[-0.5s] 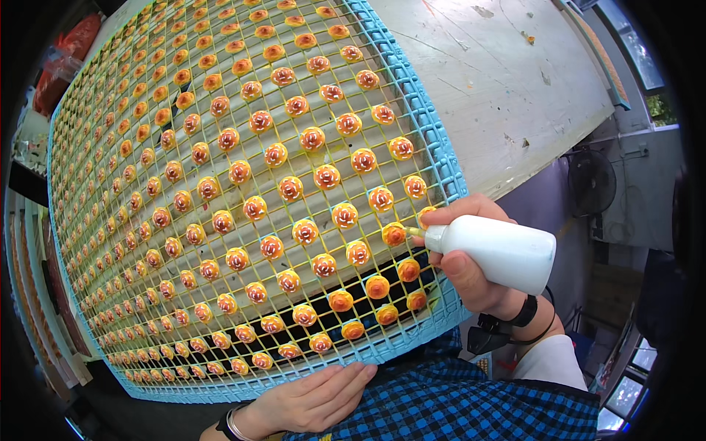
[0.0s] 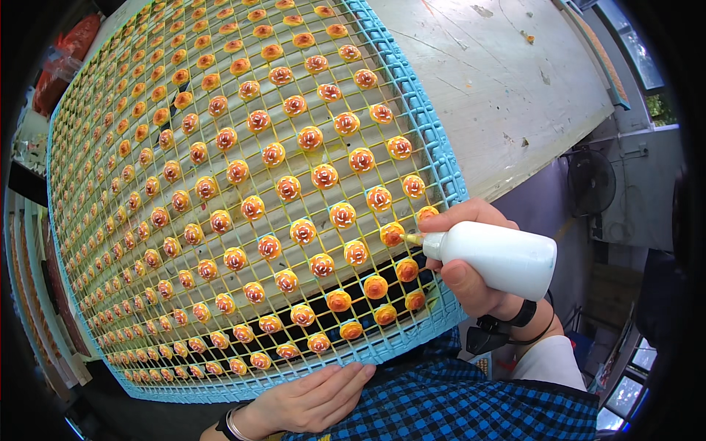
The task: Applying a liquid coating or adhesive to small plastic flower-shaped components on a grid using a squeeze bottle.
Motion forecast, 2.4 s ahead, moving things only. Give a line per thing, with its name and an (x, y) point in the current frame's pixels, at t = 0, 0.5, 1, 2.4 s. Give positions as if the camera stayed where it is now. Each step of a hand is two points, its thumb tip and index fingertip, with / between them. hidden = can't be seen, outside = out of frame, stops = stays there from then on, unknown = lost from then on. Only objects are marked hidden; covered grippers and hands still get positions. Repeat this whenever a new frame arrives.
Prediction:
right hand: (429, 266)/(430, 238) (427, 270)/(429, 238) (428, 274)/(430, 239) (436, 280)/(433, 247)

